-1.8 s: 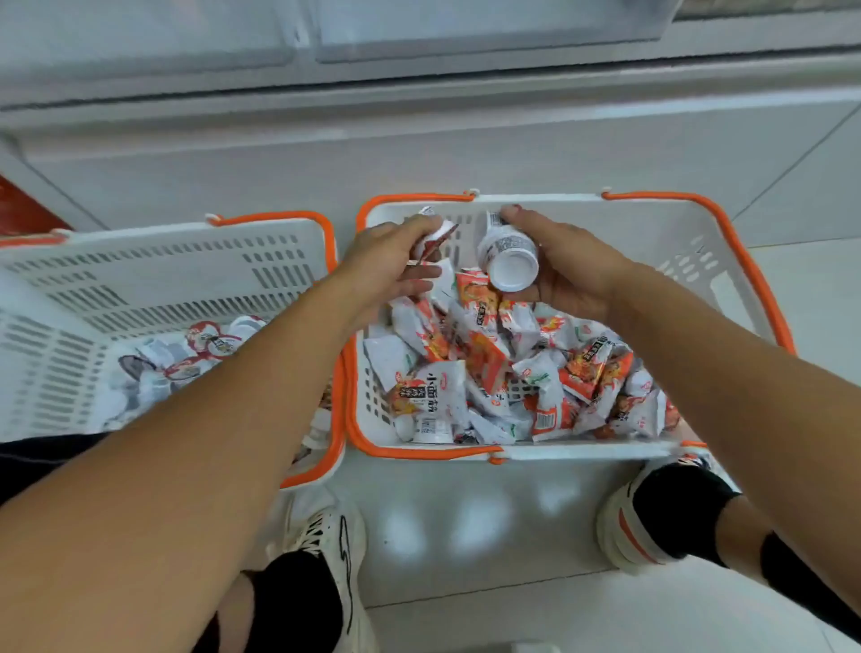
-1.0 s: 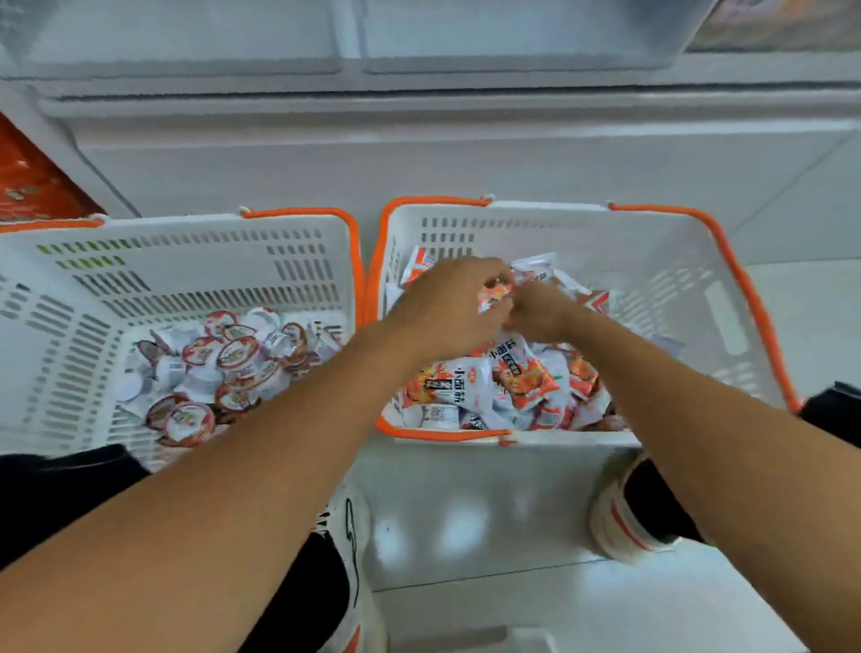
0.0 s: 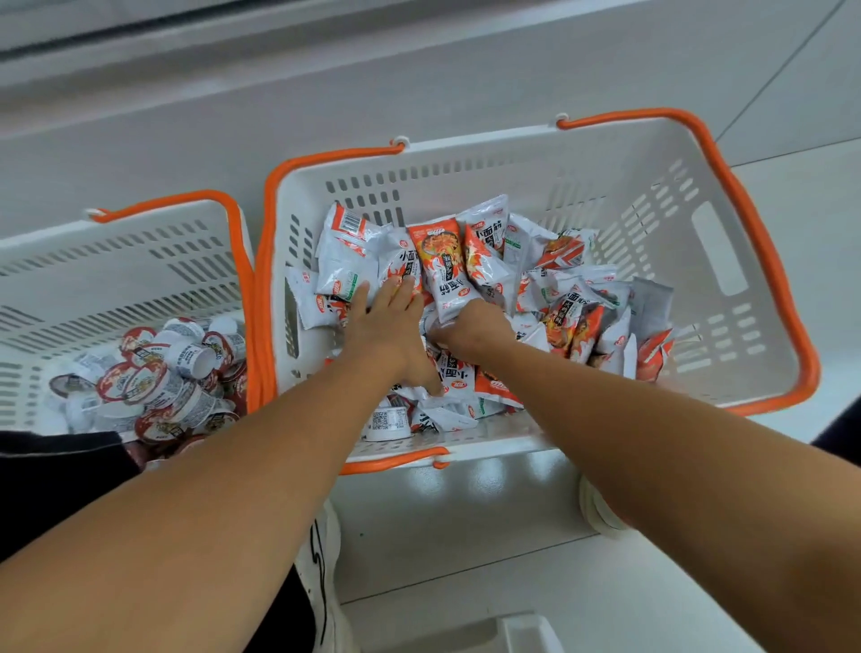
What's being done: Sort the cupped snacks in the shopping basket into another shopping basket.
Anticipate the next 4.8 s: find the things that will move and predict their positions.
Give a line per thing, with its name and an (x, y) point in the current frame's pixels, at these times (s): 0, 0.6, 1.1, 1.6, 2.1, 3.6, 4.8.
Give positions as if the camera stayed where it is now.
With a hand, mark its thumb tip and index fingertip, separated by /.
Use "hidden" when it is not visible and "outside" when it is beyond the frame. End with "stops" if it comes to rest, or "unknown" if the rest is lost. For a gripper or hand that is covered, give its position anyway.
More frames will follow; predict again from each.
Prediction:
small white snack cup with red lid: (387, 423) (387, 423) (387, 423) (387, 423) (415, 414) (320, 341) hidden
small white snack cup with red lid: hidden hidden hidden (421, 354) (421, 354) (402, 265) hidden
pile of orange and white snack bags: (478, 310) (490, 320) (491, 316) (483, 322) (485, 320) stops
left hand: (444, 386)/(419, 284) (412, 339)/(406, 306) (328, 294)/(341, 255) (361, 410)/(370, 363) (422, 428)/(384, 391) (398, 320)/(381, 333) (341, 375)/(341, 375)
right hand: (427, 333)/(455, 337) (403, 327)/(405, 333) (361, 410)/(331, 364) (517, 298)/(522, 287) (448, 356)/(442, 339) (412, 301)/(395, 286) (394, 399)/(365, 397)

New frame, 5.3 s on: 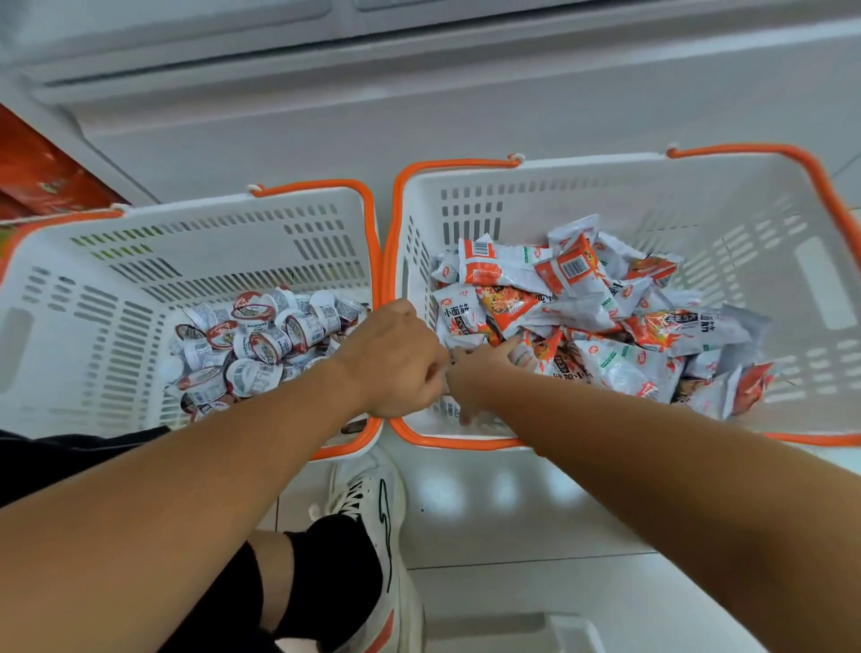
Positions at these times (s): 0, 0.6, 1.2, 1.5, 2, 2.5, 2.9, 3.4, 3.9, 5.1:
pile of orange and white snack bags: (592, 320) (592, 320) (592, 320) (592, 320) (586, 321) (609, 335) (602, 335) (602, 328) (607, 327) (590, 342)
left hand: (436, 361)/(408, 372) (438, 357)/(415, 373) (374, 300)/(359, 251) (281, 367)/(240, 336) (425, 320)/(396, 341) (429, 318)/(405, 340) (467, 358)/(437, 344) (453, 346)/(422, 347) (452, 335)/(436, 346) (393, 248)/(396, 220)
right hand: (459, 424)/(452, 365) (452, 409)/(457, 375) (367, 299)/(353, 291) (410, 274)/(406, 272) (445, 355)/(434, 283) (552, 371)/(572, 362) (603, 380)/(615, 352) (482, 344)/(488, 341) (472, 360)/(489, 350) (546, 272)/(557, 241)

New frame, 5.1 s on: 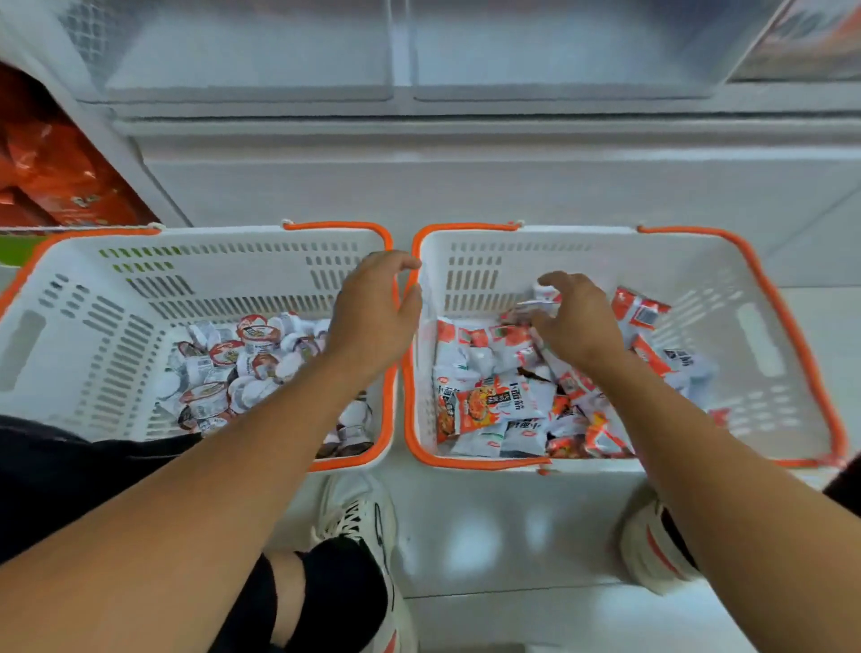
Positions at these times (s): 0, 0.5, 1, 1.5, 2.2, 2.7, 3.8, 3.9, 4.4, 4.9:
pile of orange and white snack bags: (565, 377) (569, 369) (541, 368) (531, 371) (512, 378) (498, 379) (490, 395) (498, 393) (504, 391) (507, 388)
left hand: (410, 283)/(413, 261) (489, 352)/(476, 344) (496, 315)/(504, 304) (596, 316)/(575, 303) (532, 373)/(521, 358) (535, 415)/(534, 337) (518, 421)/(515, 356) (517, 420)/(514, 357) (518, 431)/(515, 359) (504, 425)/(514, 357)
right hand: (532, 314)/(540, 289) (605, 327)/(619, 369) (501, 350)/(491, 335) (569, 332)/(582, 346) (595, 358)/(604, 358) (518, 402)/(520, 382) (605, 386)/(593, 372) (591, 407)/(587, 381) (623, 435)/(602, 422) (540, 448)/(527, 394)

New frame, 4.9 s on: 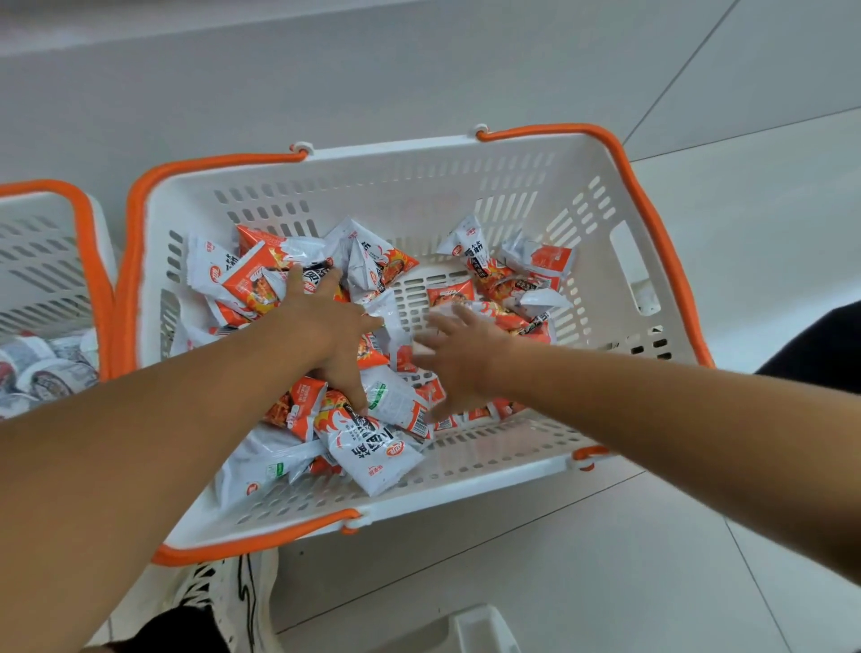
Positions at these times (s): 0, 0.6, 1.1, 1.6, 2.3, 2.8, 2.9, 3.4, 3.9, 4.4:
pile of orange and white snack bags: (377, 357) (380, 356) (384, 355) (385, 354) (393, 347) (397, 349) (398, 349) (391, 338) (386, 332) (379, 345)
left hand: (373, 410)/(382, 314) (369, 412)/(359, 313) (357, 404)/(359, 313) (345, 376)/(350, 318) (337, 377)/(349, 324) (330, 372)/(339, 315) (331, 371)/(339, 314) (315, 387)/(323, 327) (342, 390)/(312, 346) (287, 442)/(318, 354)
right hand: (429, 419)/(410, 352) (381, 369)/(391, 334) (437, 318)/(460, 289) (521, 264)/(521, 250) (477, 314)/(468, 305) (415, 303)/(401, 263) (447, 292)/(448, 282) (411, 353)/(413, 347) (361, 447)/(357, 402) (445, 406)/(442, 364)

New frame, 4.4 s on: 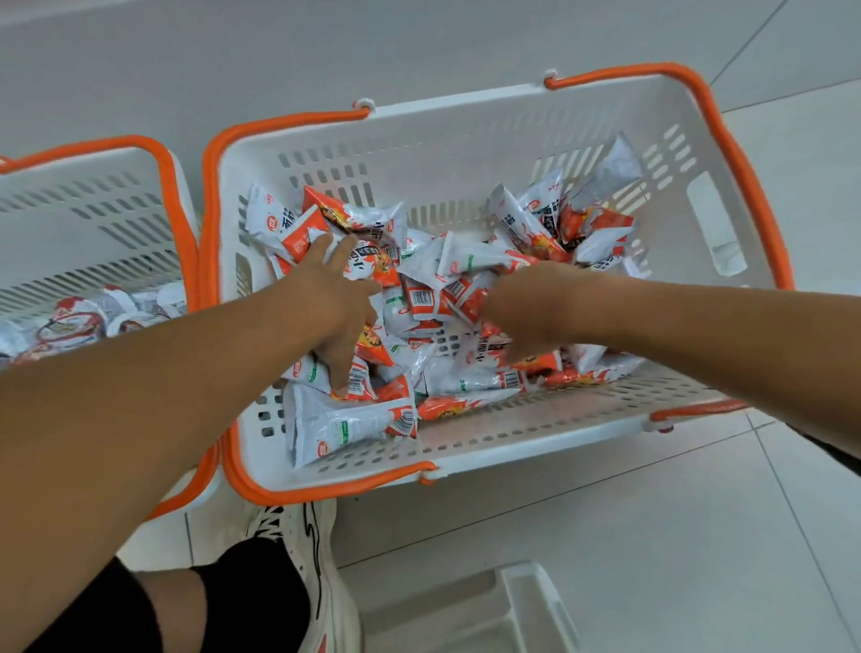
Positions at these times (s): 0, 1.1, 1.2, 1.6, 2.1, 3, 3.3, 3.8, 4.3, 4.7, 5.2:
pile of orange and white snack bags: (437, 303) hidden hidden (460, 292) (462, 289) (446, 294) (450, 300) (459, 294) (448, 288) (463, 298) (465, 295)

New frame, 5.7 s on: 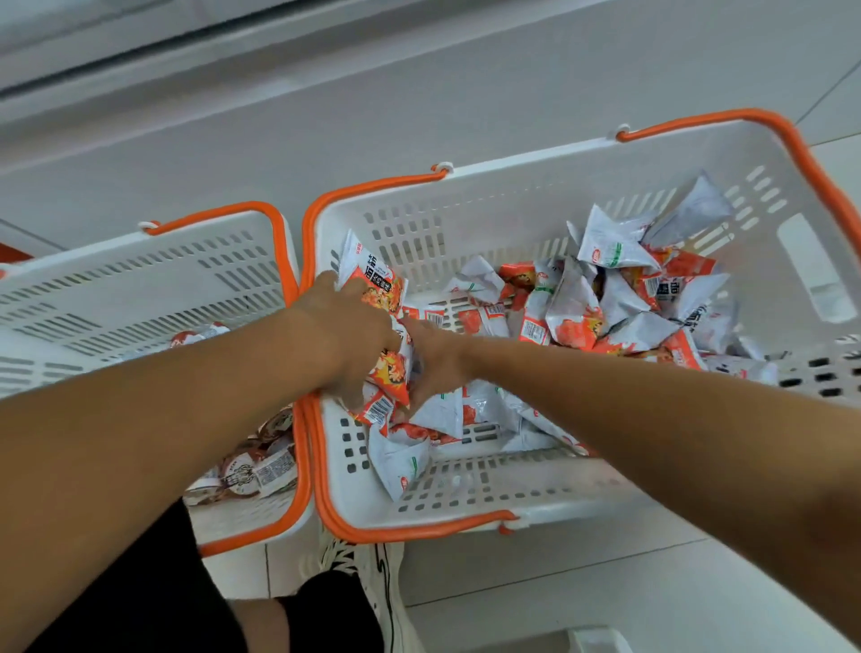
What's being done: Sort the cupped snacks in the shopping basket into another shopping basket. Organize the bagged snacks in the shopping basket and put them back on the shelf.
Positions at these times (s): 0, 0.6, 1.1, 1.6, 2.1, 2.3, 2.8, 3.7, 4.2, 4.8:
white basket with orange handles, holding snack bags: (592, 326) (592, 326) (592, 326) (592, 326) (592, 326) (592, 326) (504, 351) (587, 340) (519, 327) (505, 278)
white basket with orange handles, holding snack cups: (145, 343) (145, 343) (145, 343) (145, 343) (145, 343) (145, 343) outside (1, 411) stops
pile of orange and white snack bags: (552, 337) (545, 337) (578, 327) (551, 333) (566, 330) (560, 338) (520, 346) stops
left hand: (362, 414)/(390, 353) (355, 363)/(374, 311) (367, 310)/(387, 270) (394, 305)/(402, 284) (305, 310)/(297, 254) (297, 312)/(303, 266) (314, 392)/(274, 335) (363, 345)/(338, 330) (284, 341)/(290, 343) outside
right hand: (382, 430)/(384, 333) (543, 370)/(526, 327) (501, 387)/(514, 360) (425, 370)/(404, 278) (467, 417)/(436, 365) (429, 391)/(435, 376) (275, 259)/(297, 256) (581, 149)/(596, 128) (755, 206)/(765, 209) outside

